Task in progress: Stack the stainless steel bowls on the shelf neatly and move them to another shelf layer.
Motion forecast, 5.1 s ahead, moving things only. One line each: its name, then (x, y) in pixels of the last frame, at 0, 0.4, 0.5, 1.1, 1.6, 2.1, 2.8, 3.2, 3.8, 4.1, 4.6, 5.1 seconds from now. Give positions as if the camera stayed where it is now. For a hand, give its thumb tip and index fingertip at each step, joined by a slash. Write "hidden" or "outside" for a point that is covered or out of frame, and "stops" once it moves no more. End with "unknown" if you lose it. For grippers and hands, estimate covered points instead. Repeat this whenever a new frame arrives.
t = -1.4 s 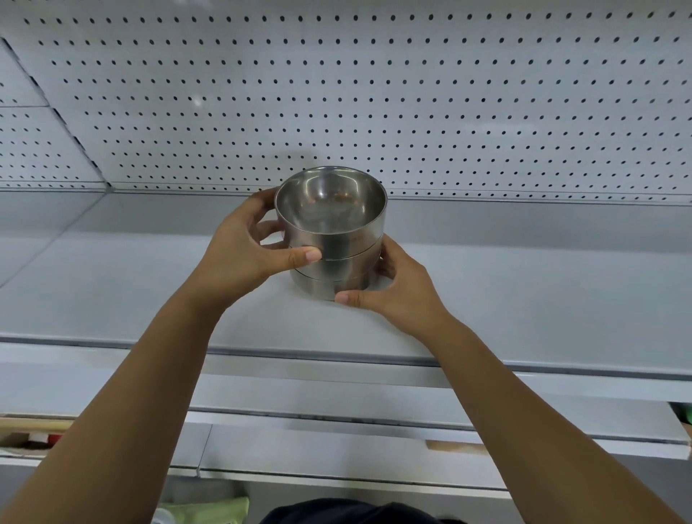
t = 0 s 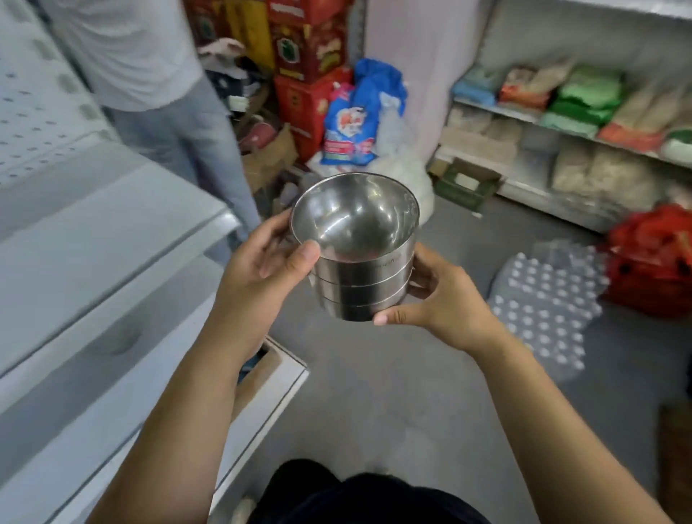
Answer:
stack of three stainless steel bowls: (357, 246) (480, 205) (499, 178) (571, 69) (614, 16) outside outside outside outside outside outside outside
left hand: (327, 243)/(313, 211) (466, 185)/(457, 164) (483, 159)/(476, 142) (565, 43)/(566, 25) outside outside outside outside outside outside outside outside
right hand: (380, 322)/(391, 246) (483, 265)/(499, 216) (495, 238)/(512, 196) (553, 126)/(574, 98) (605, 62)/(619, 38) (605, 34)/(619, 14) outside outside outside outside outside outside

